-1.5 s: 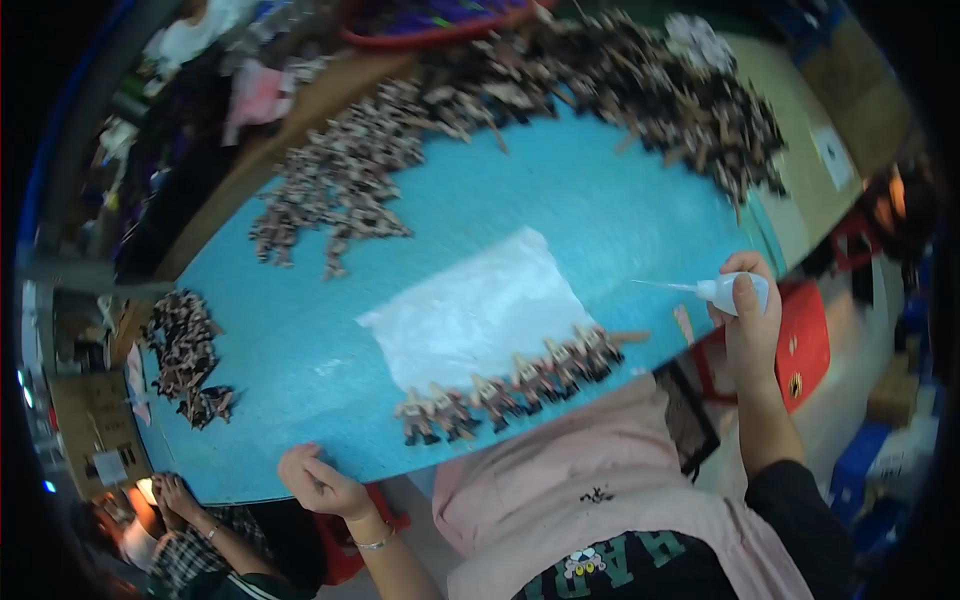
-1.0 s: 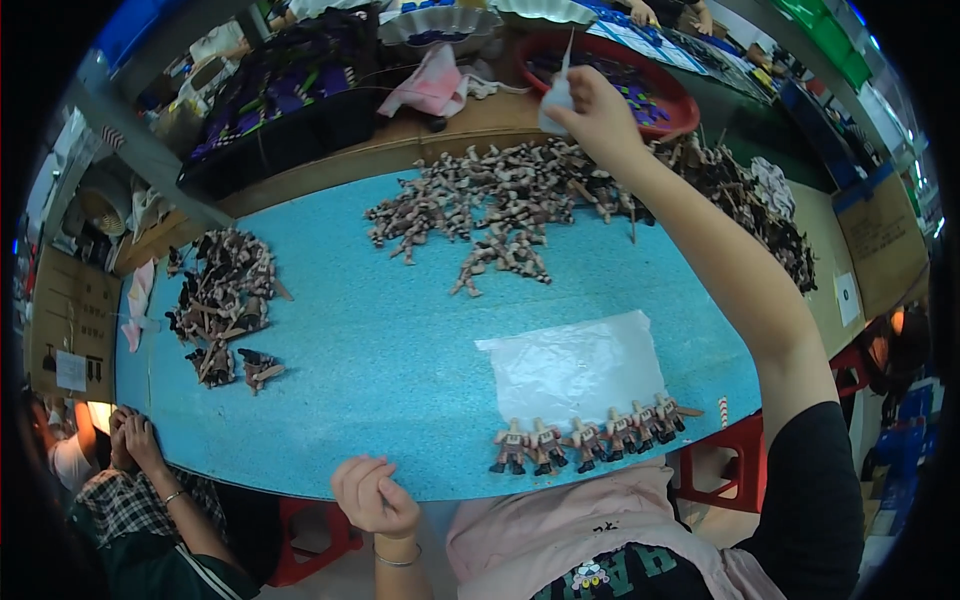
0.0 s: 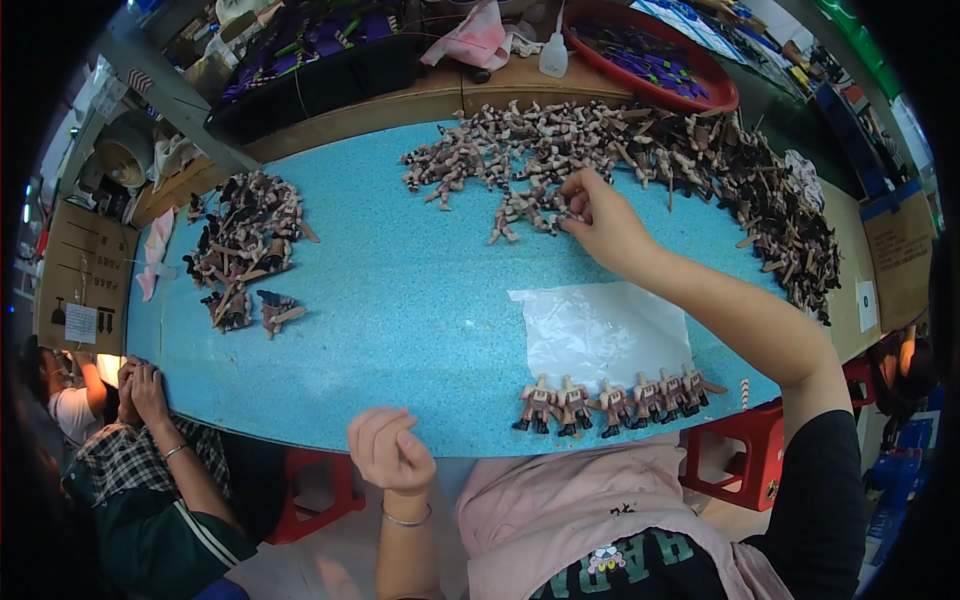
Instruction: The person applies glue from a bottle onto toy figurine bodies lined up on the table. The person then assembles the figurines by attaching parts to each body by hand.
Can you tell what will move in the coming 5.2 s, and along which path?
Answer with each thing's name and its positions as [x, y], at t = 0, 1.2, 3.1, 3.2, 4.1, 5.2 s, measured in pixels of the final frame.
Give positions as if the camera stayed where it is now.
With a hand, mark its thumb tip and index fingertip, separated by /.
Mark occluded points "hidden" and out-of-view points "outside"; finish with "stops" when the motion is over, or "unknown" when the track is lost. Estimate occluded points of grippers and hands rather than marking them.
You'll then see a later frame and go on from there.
toy figurine body: [537, 405] [537, 405] [551, 464] [551, 464] [558, 505] [571, 513]
toy figurine arm part: [571, 207] [659, 309] [555, 482] [556, 481] [566, 483] [558, 534]
left hand: [402, 427]/[410, 419] [424, 406]/[423, 387] [544, 482]/[547, 449] [543, 481]/[548, 451] [542, 517]/[529, 499] [581, 553]/[562, 492]
right hand: [562, 220]/[567, 193] [652, 313]/[646, 303] [566, 491]/[565, 472] [566, 491]/[564, 472] [586, 491]/[575, 509] [573, 532]/[578, 496]

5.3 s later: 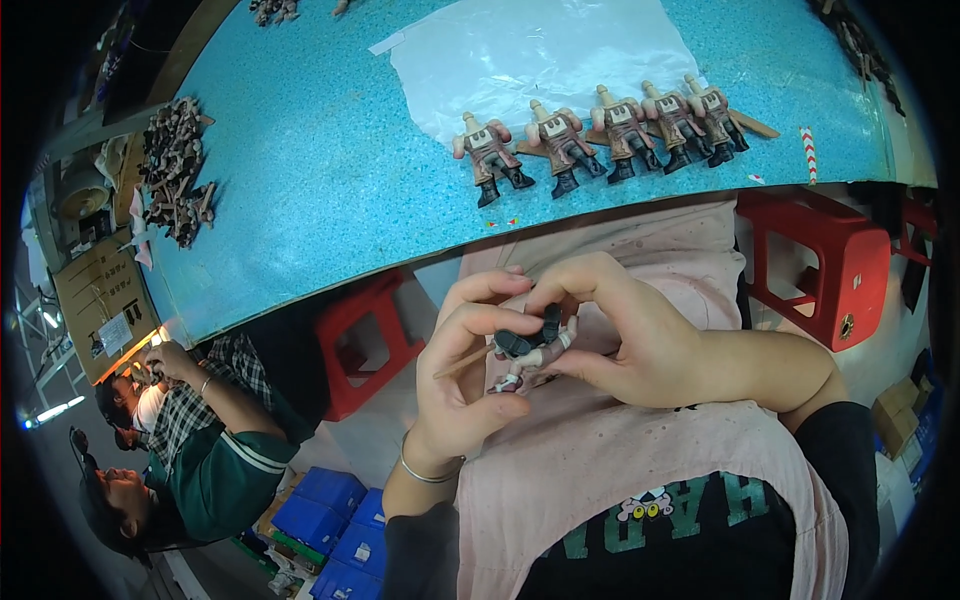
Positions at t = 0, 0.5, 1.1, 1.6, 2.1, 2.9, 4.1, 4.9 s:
toy figurine body: [531, 343] [533, 331] [411, 285] [262, 206] hidden hidden hidden hidden
toy figurine body: [486, 153] [486, 153] [486, 153] [486, 153] [486, 153] [490, 269] [497, 259] [488, 312]
toy figurine arm part: [511, 378] [516, 364] [402, 308] hidden hidden hidden hidden hidden
toy figurine arm part: hidden hidden hidden outside [568, 7] [526, 214] [508, 294] [509, 278]
left hand: [536, 419]/[532, 316] [548, 393]/[532, 318] [425, 319]/[415, 271] [278, 208]/[254, 195] [501, 233]/[469, 133] [512, 318]/[472, 230] [505, 294]/[494, 256] [463, 333]/[451, 292]
right hand: [546, 373]/[531, 305] [562, 350]/[530, 288] outside outside [554, 12]/[547, 3] [558, 197]/[518, 189] [534, 312]/[523, 280] [541, 312]/[529, 331]

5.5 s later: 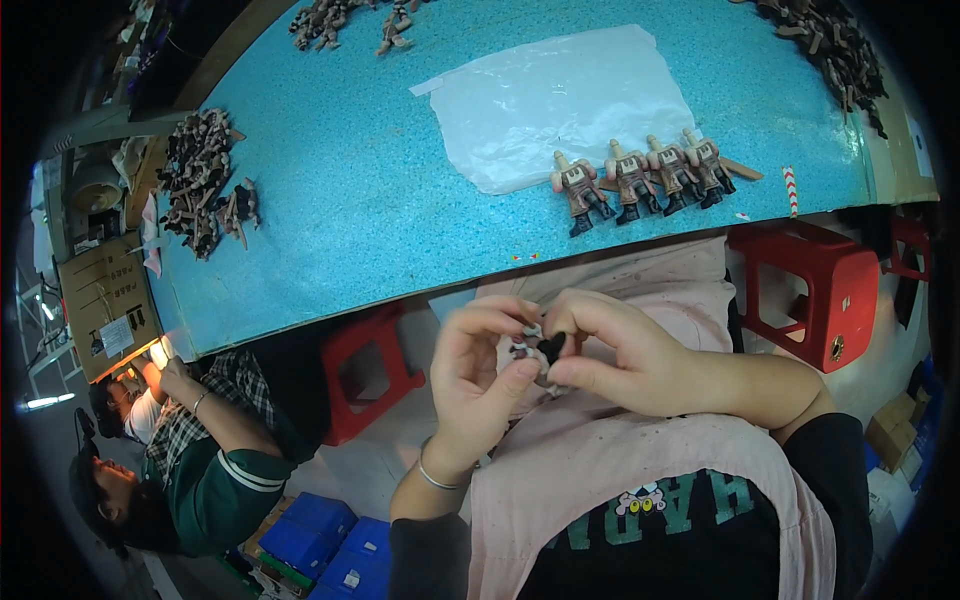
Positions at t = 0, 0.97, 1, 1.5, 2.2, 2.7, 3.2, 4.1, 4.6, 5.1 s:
toy figurine body: [537, 355] [539, 339] [538, 340] [435, 284] [220, 198] hidden hidden hidden hidden hidden
toy figurine body: [581, 189] [581, 189] [581, 189] [581, 189] [581, 189] [581, 189] [581, 189] [526, 284] [532, 283] [533, 281]
toy figurine arm part: [525, 342] [524, 367] [523, 368] [441, 309] hidden hidden hidden hidden hidden hidden
toy figurine arm part: hidden hidden hidden [371, 21] [396, 45] [587, 38] [611, 50] [525, 298] stops
left hand: [541, 371]/[510, 324] [554, 393]/[548, 336] [554, 391]/[547, 336] [468, 322]/[461, 282] [242, 195]/[223, 180] [518, 251]/[501, 170] [601, 240]/[583, 155] [547, 329]/[522, 262] [552, 334]/[526, 269] [533, 316]/[528, 277]
right hand: [556, 375]/[562, 358] [565, 361]/[552, 288] [565, 360]/[552, 286] [538, 104]/[502, 77] [426, 47]/[411, 50] [595, 67]/[581, 52] [616, 71]/[609, 62] [572, 314]/[540, 286] [570, 319]/[552, 290] [566, 324]/[551, 295]

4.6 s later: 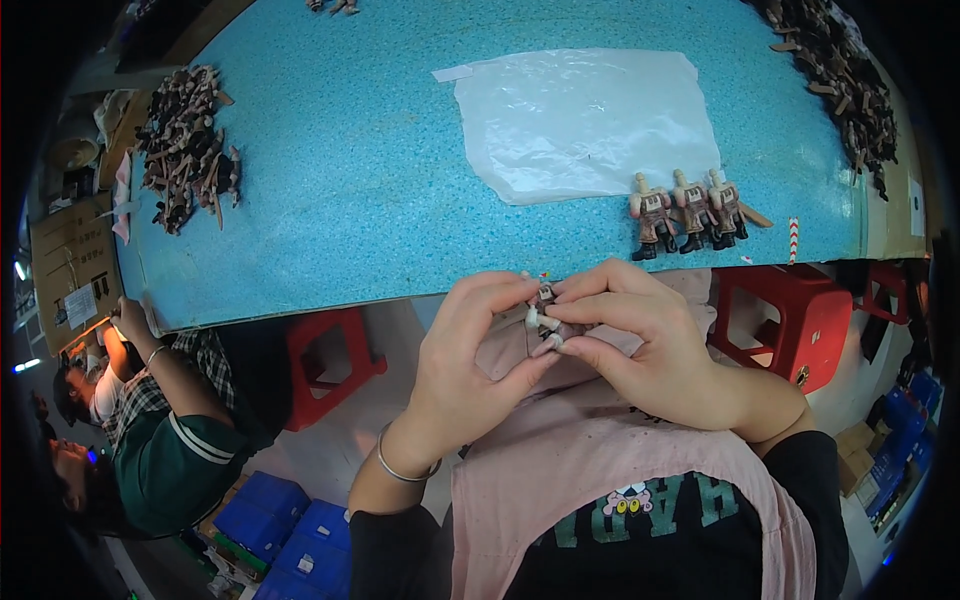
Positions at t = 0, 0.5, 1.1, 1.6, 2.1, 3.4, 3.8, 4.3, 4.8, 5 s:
toy figurine body: [545, 307] [545, 305] [534, 321] [556, 373] [562, 358] [477, 316] [371, 281] [182, 159] hidden hidden
toy figurine arm part: [547, 328] [547, 328] [558, 288] [553, 349] [541, 372] [460, 341] [361, 305] hidden hidden hidden
toy figurine arm part: hidden hidden hidden hidden hidden outside outside [679, 79] [644, 90] [618, 91]
left hand: [548, 354]/[533, 288] [531, 335]/[532, 295] [504, 335]/[490, 298] [532, 366]/[542, 323] [554, 402]/[531, 307] [491, 350]/[485, 302] [407, 295]/[391, 254] [218, 142]/[192, 132] [639, 269]/[658, 192] [635, 265]/[652, 191]
right hand: [572, 343]/[559, 314] [566, 347]/[556, 318] [588, 324]/[586, 275] [571, 376]/[583, 386] [563, 388]/[564, 337] outside outside [692, 71]/[675, 51] [625, 96]/[624, 79] [606, 100]/[603, 85]

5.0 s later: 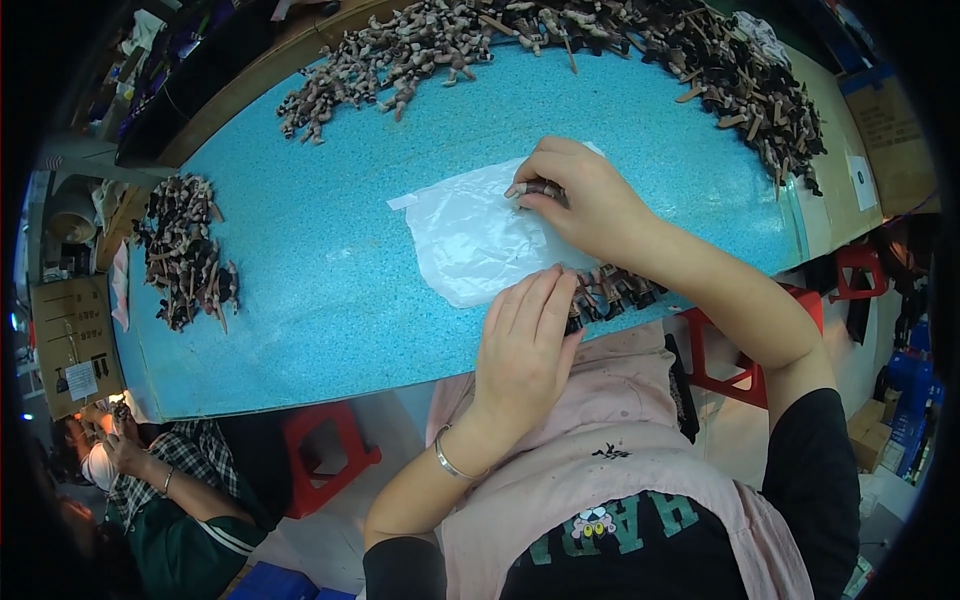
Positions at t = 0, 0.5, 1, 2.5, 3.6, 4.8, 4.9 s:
toy figurine body: [576, 304] [499, 322] [493, 360] [486, 376] [505, 411] [401, 380] [387, 374]
toy figurine arm part: [537, 190] [556, 177] [513, 366] [509, 340] [499, 432] [413, 393] [404, 388]
left hand: [573, 336]/[571, 274] [507, 356]/[481, 304] [511, 393]/[480, 334] [477, 392]/[459, 369] [530, 450]/[522, 390] [438, 401]/[422, 359] [429, 393]/[409, 353]
right hand: [528, 202]/[524, 188] [543, 191]/[532, 186] [536, 378]/[511, 355] [535, 366]/[526, 350] [532, 427]/[516, 366] [467, 68]/[442, 62] [468, 62]/[446, 52]

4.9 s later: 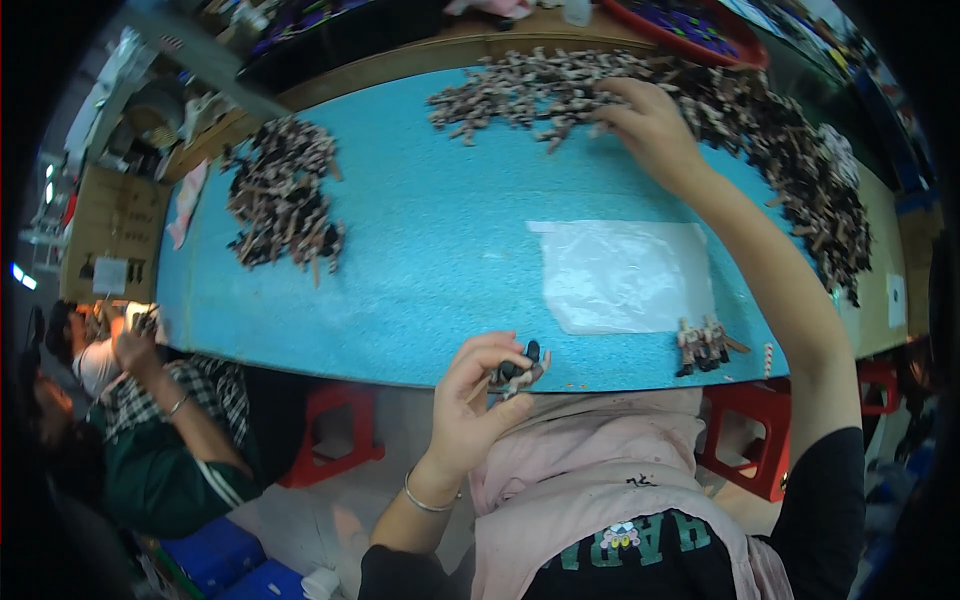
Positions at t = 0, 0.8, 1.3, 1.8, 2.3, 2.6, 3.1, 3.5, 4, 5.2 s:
toy figurine body: [690, 345] [690, 345] [690, 345] [619, 391] [614, 389] [617, 388] [611, 390] [605, 392] [612, 422] [609, 410]
toy figurine arm part: [603, 114] [656, 254] [704, 247] [630, 378] [612, 401] [613, 400] [607, 402] [617, 362] [599, 400] [588, 424]
left hand: [531, 400]/[521, 361] [642, 384]/[658, 334] [666, 378]/[688, 326] [606, 418]/[602, 353] [605, 421]/[603, 361] [605, 422]/[606, 372] [592, 399]/[593, 380] [574, 406]/[566, 382] [595, 414]/[597, 395] [611, 444]/[609, 401]
right hand: [619, 124]/[606, 110] [652, 260]/[648, 245] [700, 251]/[686, 241] [645, 389]/[631, 367] [629, 412]/[614, 386] [625, 415]/[616, 390] [618, 419]/[614, 395] [637, 387]/[623, 376] [624, 415]/[625, 427] [612, 428]/[606, 386]

